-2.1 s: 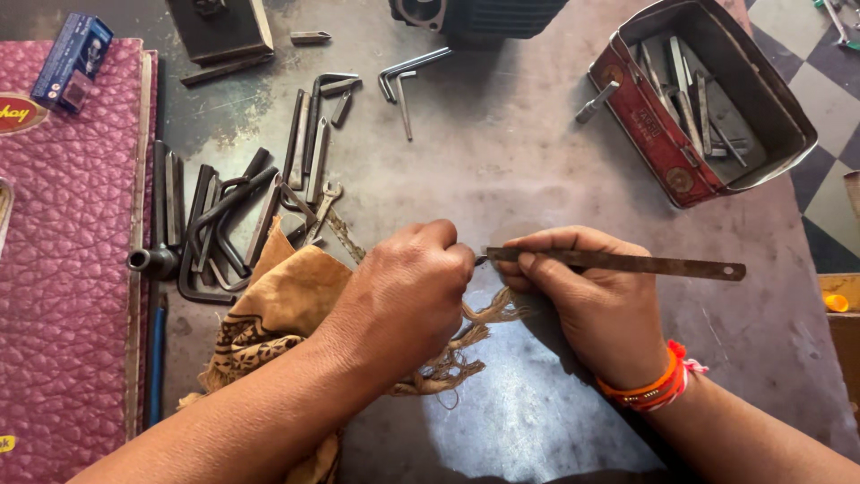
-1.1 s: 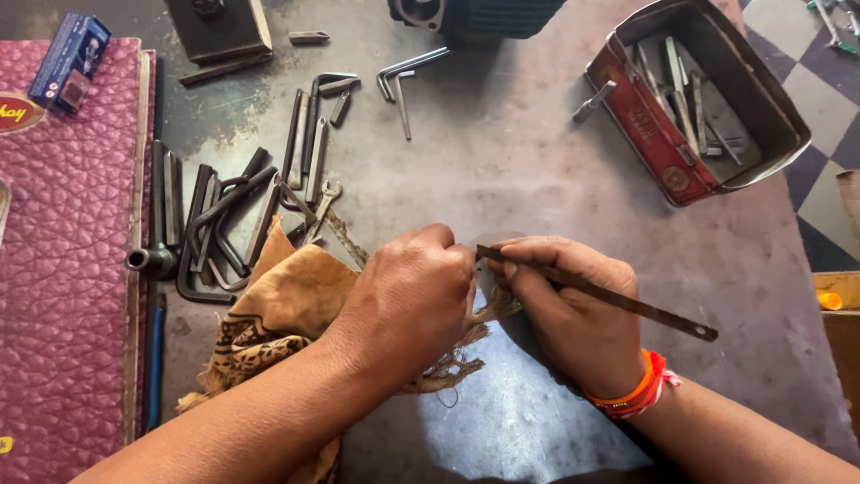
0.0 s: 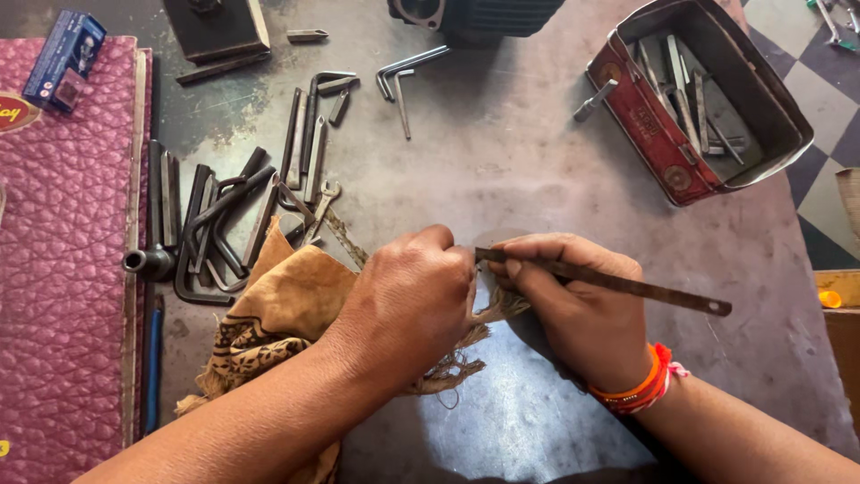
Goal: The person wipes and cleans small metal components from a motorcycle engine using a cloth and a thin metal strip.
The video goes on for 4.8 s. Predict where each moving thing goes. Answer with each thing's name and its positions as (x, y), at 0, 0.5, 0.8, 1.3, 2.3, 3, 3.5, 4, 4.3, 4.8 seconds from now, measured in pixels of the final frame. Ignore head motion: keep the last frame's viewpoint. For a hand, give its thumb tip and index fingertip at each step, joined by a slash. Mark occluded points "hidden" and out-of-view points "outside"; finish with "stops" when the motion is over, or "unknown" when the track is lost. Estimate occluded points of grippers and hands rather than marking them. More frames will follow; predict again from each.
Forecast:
thin rusty metal strip: (603, 281) (601, 284) (602, 286) (598, 286) (596, 292) (591, 298) (620, 278) (607, 281) (603, 280) (596, 283)

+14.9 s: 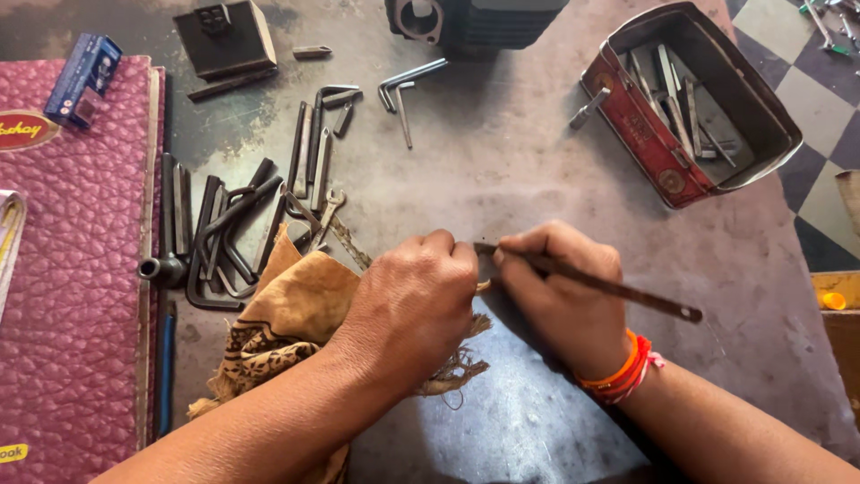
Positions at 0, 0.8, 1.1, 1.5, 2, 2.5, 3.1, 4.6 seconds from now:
left hand: (453, 290)/(453, 278) (453, 289)/(451, 280) (455, 289)/(454, 274) (464, 296)/(455, 273) (457, 290)/(452, 274) (458, 283)/(452, 271) (461, 297)/(453, 278) (466, 271)/(454, 278)

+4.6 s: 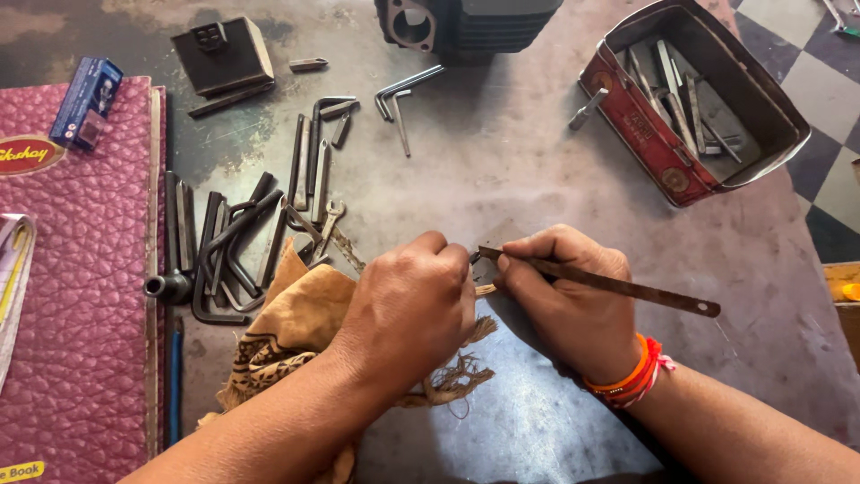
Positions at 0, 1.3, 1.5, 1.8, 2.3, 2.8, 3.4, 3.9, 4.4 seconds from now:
thin rusty metal strip: (599, 281) (588, 274) (586, 286) (585, 282) (580, 277) (596, 277) (582, 271) (584, 276) (582, 280)
left hand: (463, 276)/(452, 283) (458, 281)/(449, 280) (455, 269)/(452, 277) stops

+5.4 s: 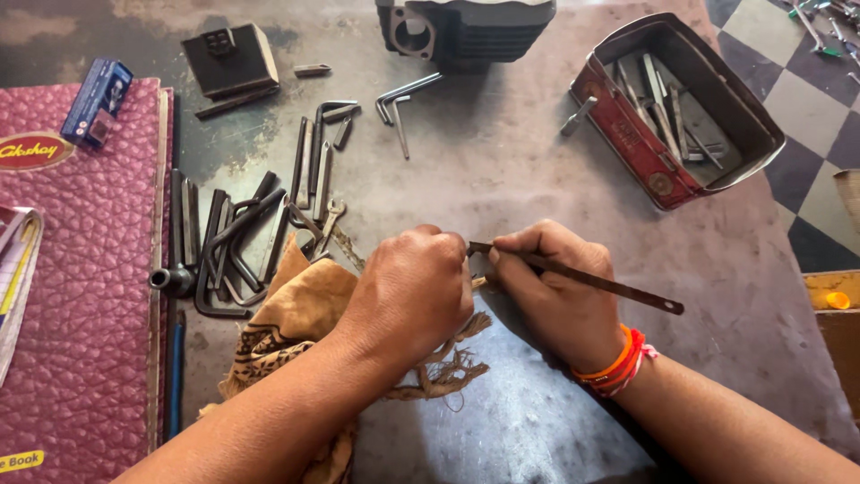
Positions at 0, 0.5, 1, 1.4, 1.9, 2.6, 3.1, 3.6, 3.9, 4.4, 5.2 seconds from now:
thin rusty metal strip: (576, 274) (588, 268) (574, 277) (578, 269) (603, 245) (592, 255) (581, 267) (579, 268) (574, 268) (572, 266) (591, 268)
right hand: (499, 254)/(500, 247) (504, 245)/(504, 241) (500, 251)/(500, 247) (502, 249)/(501, 244) (522, 232)/(519, 227) (510, 238)/(510, 233) (501, 244)/(501, 236) (499, 245)/(501, 236) (495, 246)/(495, 240) (498, 244)/(498, 239) (504, 244)/(504, 237)

